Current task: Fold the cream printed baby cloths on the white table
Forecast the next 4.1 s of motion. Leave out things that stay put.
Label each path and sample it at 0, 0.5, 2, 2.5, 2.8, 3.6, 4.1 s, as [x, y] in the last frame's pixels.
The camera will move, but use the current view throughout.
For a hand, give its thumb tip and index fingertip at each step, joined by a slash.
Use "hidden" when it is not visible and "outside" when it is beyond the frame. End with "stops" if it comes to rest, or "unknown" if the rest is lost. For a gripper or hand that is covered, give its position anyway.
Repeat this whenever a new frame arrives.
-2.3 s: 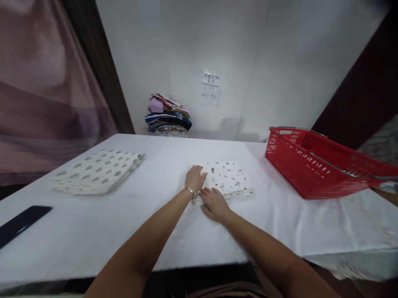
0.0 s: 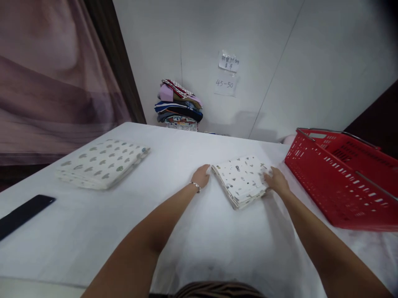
cream cloth with small colorful prints: [241, 180] [241, 182] [230, 187] stops
left hand: [208, 175]/[210, 166] [207, 177]/[211, 175] [207, 199]/[211, 197] [209, 202]/[213, 198] [210, 199]/[213, 198] [213, 198]/[214, 198] [213, 200]/[214, 200]
right hand: [265, 173]/[270, 168] [263, 173]/[270, 168] [239, 212]/[236, 211] [241, 213]/[236, 211] [240, 214]/[237, 212] [238, 213]/[236, 211] [239, 209]/[236, 208]

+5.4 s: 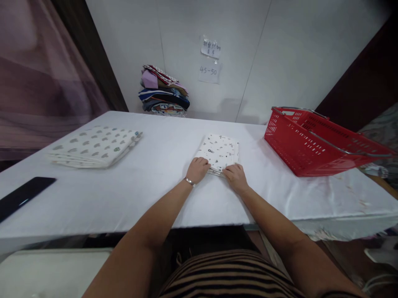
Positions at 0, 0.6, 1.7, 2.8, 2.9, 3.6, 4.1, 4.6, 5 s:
left hand: [208, 165]/[210, 168] [209, 169]/[210, 169] [211, 171]/[212, 172] [212, 174]/[214, 172] [212, 174]/[213, 173] [212, 176]/[213, 176] [214, 178]/[213, 177] [212, 175]/[207, 175] [211, 170]/[211, 174]

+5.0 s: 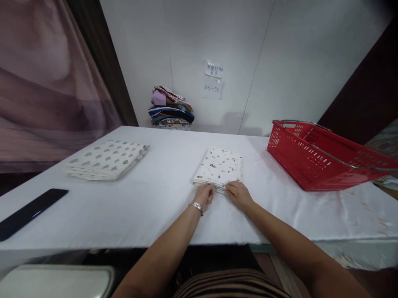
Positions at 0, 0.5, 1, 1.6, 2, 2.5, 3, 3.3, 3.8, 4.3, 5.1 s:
left hand: [214, 183]/[214, 187] [215, 181]/[213, 188] [215, 182]/[213, 189] [215, 180]/[213, 189] [215, 178]/[213, 188] [214, 178]/[213, 189] [213, 178]/[213, 188] [214, 179]/[214, 189] [216, 183]/[213, 187] [210, 181]/[209, 183] [200, 185]/[201, 183]
right hand: [226, 189]/[223, 188] [226, 190]/[224, 191] [224, 151]/[224, 152] [221, 152]/[223, 153] [221, 152]/[224, 153] [222, 151]/[228, 155] [211, 147]/[216, 150] [213, 149]/[218, 151] [216, 170]/[214, 168] [224, 188]/[221, 185] [226, 190]/[222, 186]

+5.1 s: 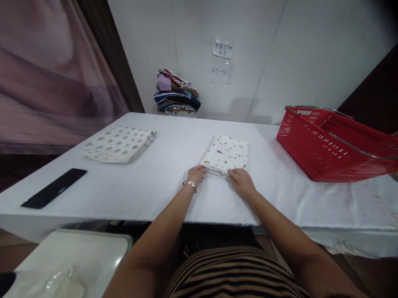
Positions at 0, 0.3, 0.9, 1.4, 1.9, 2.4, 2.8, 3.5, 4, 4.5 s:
left hand: [205, 170]/[207, 168] [200, 168]/[201, 168] [212, 168]/[214, 169] [212, 171]/[213, 172] [213, 166]/[212, 170] [210, 166]/[210, 171] [211, 167]/[211, 172] [211, 167]/[210, 168] [211, 167]/[210, 170] [215, 170]/[217, 169]

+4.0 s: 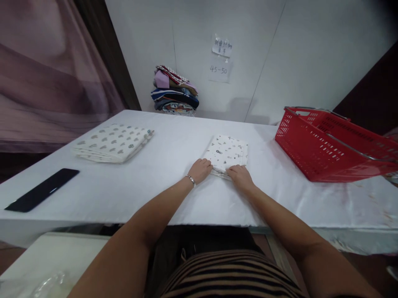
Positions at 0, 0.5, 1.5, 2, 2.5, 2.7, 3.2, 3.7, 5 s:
left hand: [210, 168]/[209, 170] [214, 171]/[216, 170] [214, 172]/[215, 174] [214, 172]/[215, 175] [213, 173]/[214, 175] [213, 173]/[214, 175] [213, 172]/[215, 173] [213, 172]/[215, 173] [213, 171]/[217, 170]
right hand: [230, 173]/[226, 172] [229, 175]/[225, 173] [214, 159]/[213, 152] [210, 153]/[211, 147] [209, 145]/[212, 140] [210, 143]/[213, 138] [226, 149]/[229, 143] [229, 150]/[232, 145] [245, 176]/[240, 175]

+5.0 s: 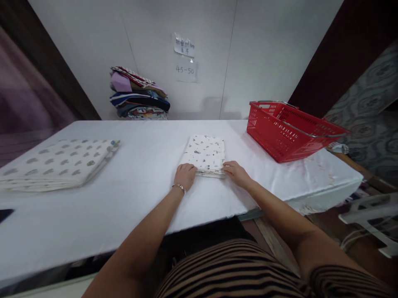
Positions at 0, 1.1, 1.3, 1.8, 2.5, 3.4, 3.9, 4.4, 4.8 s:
left hand: [194, 172]/[198, 171] [194, 172]/[198, 170] [194, 172]/[198, 170] [194, 172]/[198, 170] [194, 172]/[198, 171] [194, 172]/[198, 168] [194, 172]/[199, 171] [193, 173]/[197, 171] [179, 172]/[181, 168]
right hand: [225, 171]/[220, 171] [225, 172]/[220, 170] [225, 172]/[220, 172] [226, 173]/[221, 173] [225, 175]/[221, 173] [213, 170]/[212, 172] [213, 174]/[211, 174] [202, 181]/[197, 171] [203, 180]/[197, 172]

